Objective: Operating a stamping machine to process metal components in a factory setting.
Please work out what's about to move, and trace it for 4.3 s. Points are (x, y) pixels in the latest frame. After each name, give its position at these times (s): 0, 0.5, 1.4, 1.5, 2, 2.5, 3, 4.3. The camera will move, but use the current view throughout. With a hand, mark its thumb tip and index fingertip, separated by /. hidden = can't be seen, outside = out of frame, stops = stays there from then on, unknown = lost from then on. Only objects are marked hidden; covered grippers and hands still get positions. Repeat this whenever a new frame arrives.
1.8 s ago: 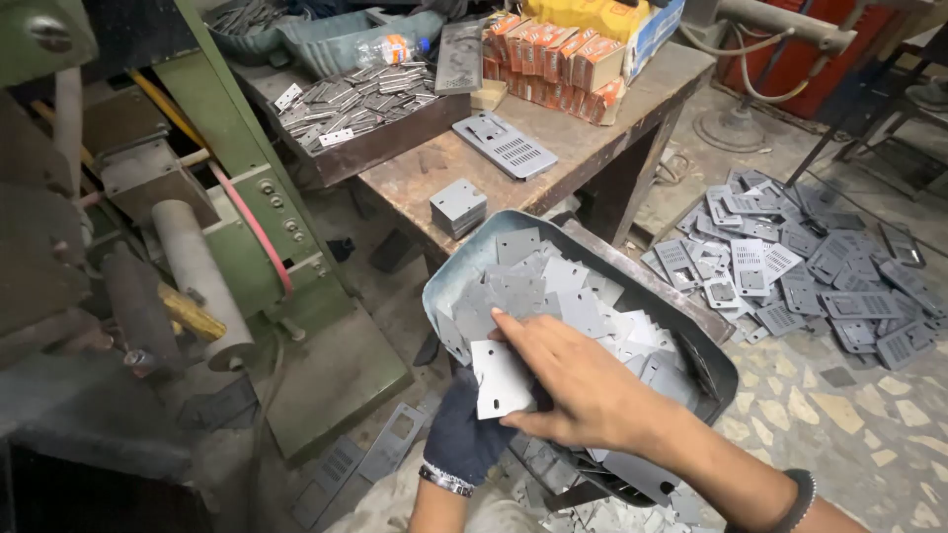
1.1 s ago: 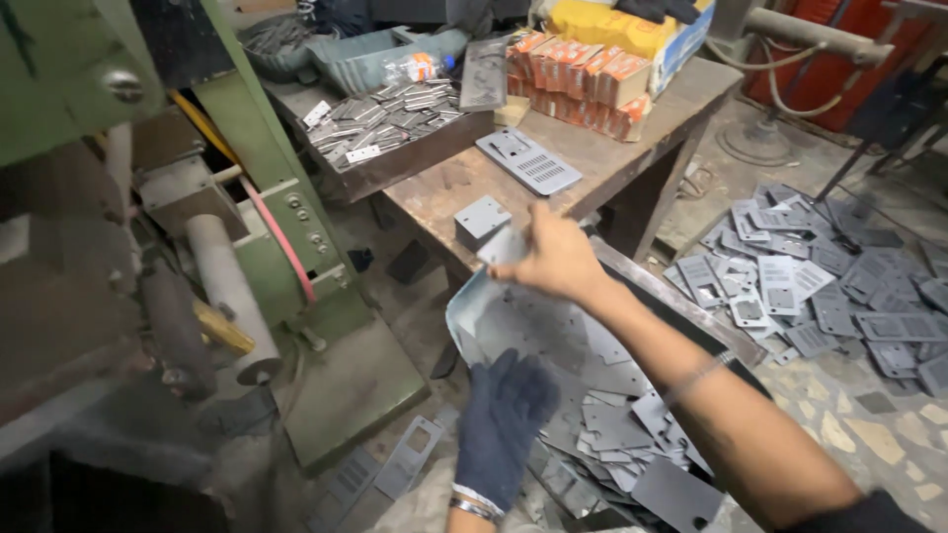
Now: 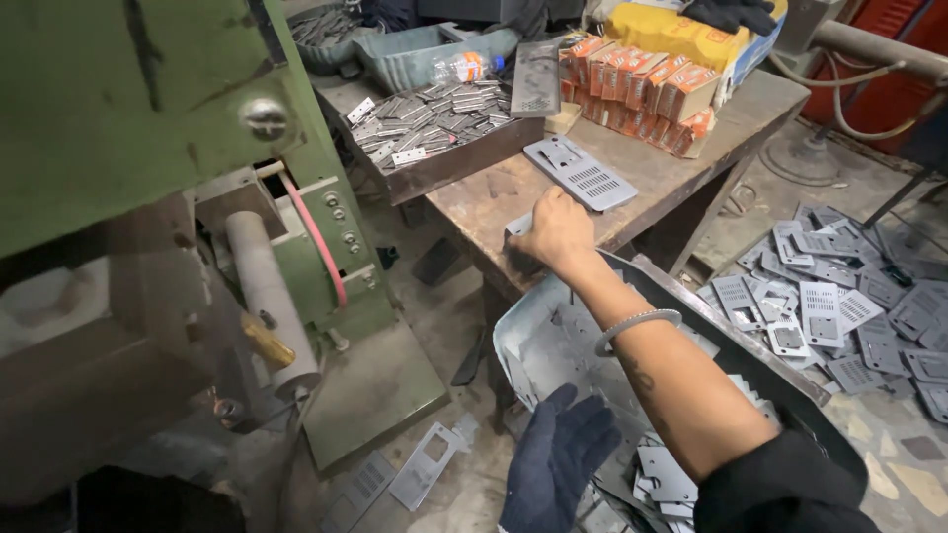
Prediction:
small stack of grey notched metal plates: hidden hidden hidden hidden (617, 392) (591, 407) (583, 395) (587, 383)
left hand: (540, 407)/(572, 391) (546, 409)/(571, 389) (535, 402)/(567, 399) (536, 398)/(570, 397) (555, 393)/(575, 385) (585, 389)/(590, 380) (567, 381)/(578, 367) (574, 369)/(580, 350)
right hand: (511, 242)/(555, 200) (539, 264)/(505, 209) (617, 429)/(615, 385) (609, 446)/(619, 397) (667, 371)/(660, 372) (687, 403)/(703, 418) (859, 464)/(871, 483) outside

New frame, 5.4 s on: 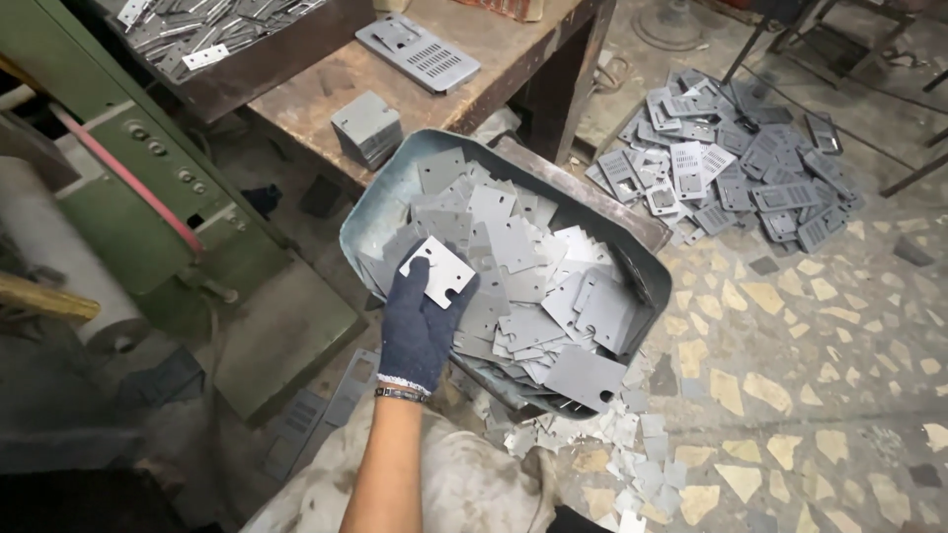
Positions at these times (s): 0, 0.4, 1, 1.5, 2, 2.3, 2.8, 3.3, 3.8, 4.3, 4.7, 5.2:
small stack of grey notched metal plates: (438, 271) (400, 275) (420, 292) (432, 307) (395, 294) (389, 306) (421, 298) (399, 304) (427, 301) (388, 297) (392, 303) (382, 312)
left hand: (419, 264)/(429, 243) (362, 263)/(370, 231) (375, 267)/(415, 247) (379, 270)/(432, 249) (352, 281)/(359, 245) (353, 283)/(364, 256) (377, 270)/(404, 244) (347, 273)/(376, 255) (393, 278)/(414, 245) (342, 278)/(375, 259) (376, 283)/(381, 254) (345, 275)/(363, 260)
right hand: (653, 411)/(632, 402) (494, 293)/(496, 276) (524, 234)/(518, 225) (465, 267)/(459, 257) (481, 282)/(485, 259) (473, 295)/(484, 274) (483, 236)/(491, 234) (487, 317)/(465, 265) (455, 214)/(454, 199) (481, 238)/(494, 225) (484, 245)/(459, 232) (465, 217)/(481, 211)

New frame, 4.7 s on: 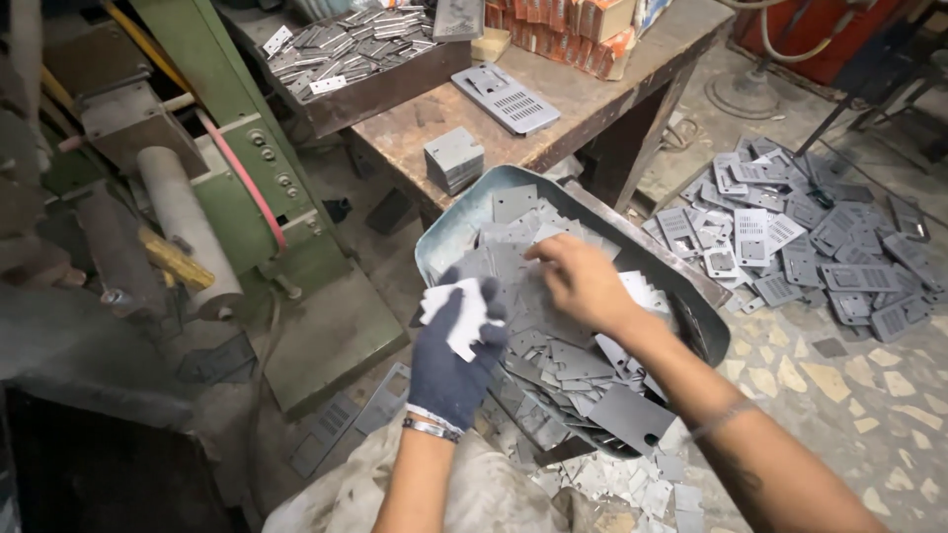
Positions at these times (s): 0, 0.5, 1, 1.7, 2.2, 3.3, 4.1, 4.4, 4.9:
small stack of grey notched metal plates: (461, 315) (449, 322) (462, 318) (496, 330) (469, 326) (477, 329) (487, 332) (492, 334) (493, 321)
left hand: (451, 294)/(457, 270) (423, 284)/(439, 272) (435, 284)/(453, 272) (458, 278)/(502, 263) (445, 290)/(471, 290) (475, 313)/(463, 277) (482, 313)/(476, 277) (476, 308)/(478, 278) (494, 313)/(472, 273)
right hand: (550, 275)/(528, 260) (533, 248)/(549, 244) (557, 252)/(559, 235) (542, 315)/(546, 227) (567, 331)/(582, 284) (608, 272)/(613, 266) (598, 259)/(606, 268) (615, 235)/(630, 235) (571, 316)/(583, 266)

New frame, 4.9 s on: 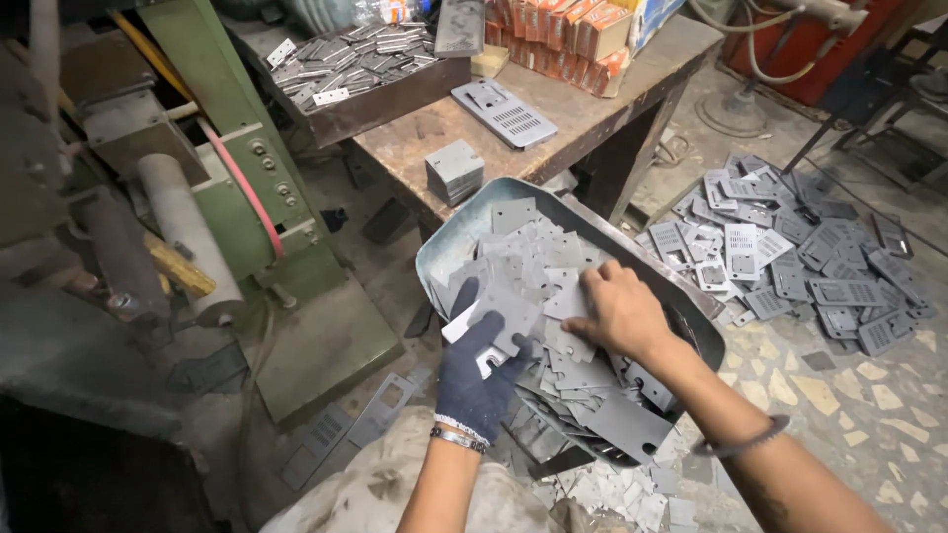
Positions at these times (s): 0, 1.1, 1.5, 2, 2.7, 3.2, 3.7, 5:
small stack of grey notched metal plates: (492, 329) (491, 341) (476, 339) (477, 343) (491, 343) (467, 343) (474, 348) (498, 343)
left hand: (494, 320)/(472, 281) (456, 301)/(480, 292) (447, 303)/(463, 292) (456, 307)/(467, 291) (465, 303)/(481, 287) (437, 300)/(459, 297) (455, 307)/(465, 298) (469, 309)/(482, 282)
right hand: (569, 325)/(581, 276) (551, 287)/(528, 260) (582, 317)/(598, 295) (577, 330)/(588, 285) (578, 300)/(568, 269) (549, 351)/(551, 289) (589, 296)/(588, 263) (525, 309)/(539, 303)

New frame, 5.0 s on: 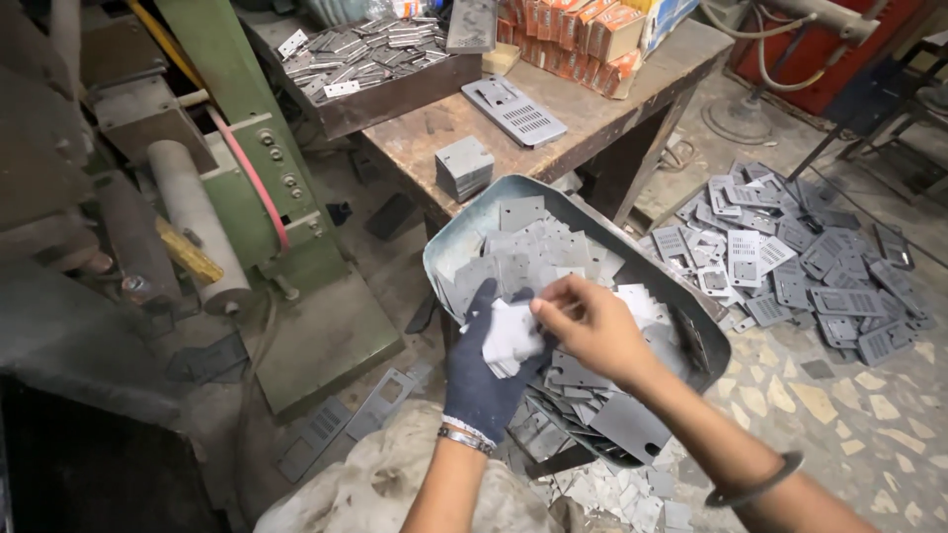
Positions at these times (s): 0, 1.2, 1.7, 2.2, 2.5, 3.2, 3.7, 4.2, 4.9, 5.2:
small stack of grey notched metal plates: (510, 339) (510, 363) (516, 357) (528, 340) (534, 341) (523, 326) stops
left hand: (481, 304)/(494, 279) (460, 316)/(520, 306) (483, 314)/(522, 313) (531, 355)/(533, 332) (536, 354)/(539, 333) (521, 349)/(503, 307) (517, 345)/(486, 301) (518, 349)/(490, 313) (521, 343)/(493, 307) (505, 349)/(494, 318)
right hand: (537, 306)/(551, 301) (517, 413)/(489, 299) (527, 396)/(502, 291) (540, 381)/(526, 284) (550, 381)/(533, 281) (517, 365)/(560, 299) (504, 346)/(547, 301) (502, 347)/(545, 301) (493, 361)/(556, 293) (495, 359)/(556, 297)

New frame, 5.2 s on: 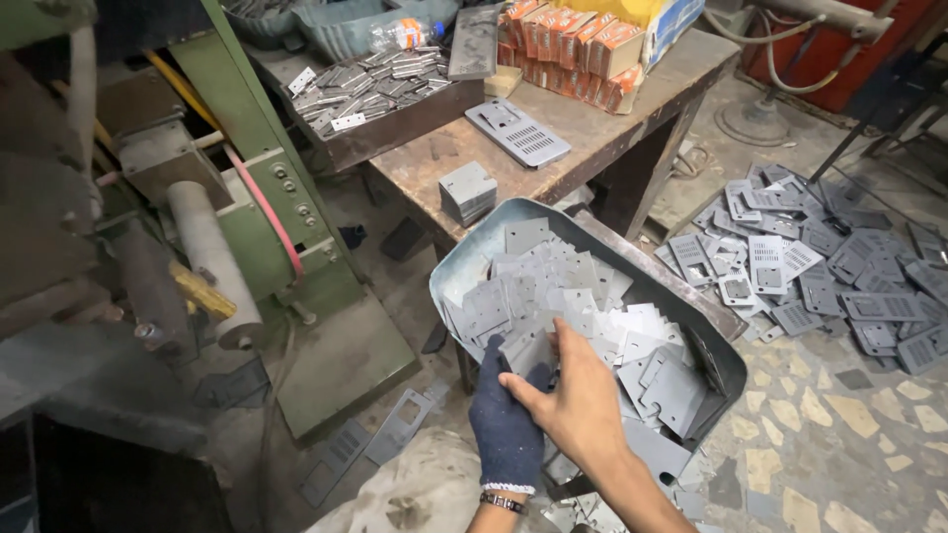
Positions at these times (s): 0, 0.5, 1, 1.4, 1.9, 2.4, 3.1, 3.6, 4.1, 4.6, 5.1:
small stack of grey notched metal plates: (529, 345) (518, 333) (482, 202) (452, 180) (449, 182) (459, 183) (466, 178) stops
left hand: (516, 371)/(505, 339) (509, 357)/(493, 327) (548, 357)/(525, 317) (545, 361)/(529, 329) (546, 362)/(529, 329) (543, 359)/(528, 328) (543, 359)/(529, 329) (479, 323)/(483, 308) (436, 324)/(463, 315) (483, 312)/(492, 306) (548, 343)/(532, 312)
right hand: (505, 382)/(565, 316) (502, 366)/(541, 308) (498, 230)/(471, 178) (472, 201)/(444, 170) (477, 209)/(443, 177) (493, 191)/(462, 168) (473, 214)/(437, 164) (545, 342)/(557, 291) (490, 333)/(512, 306) (592, 268)/(617, 269) (611, 261)/(609, 254)

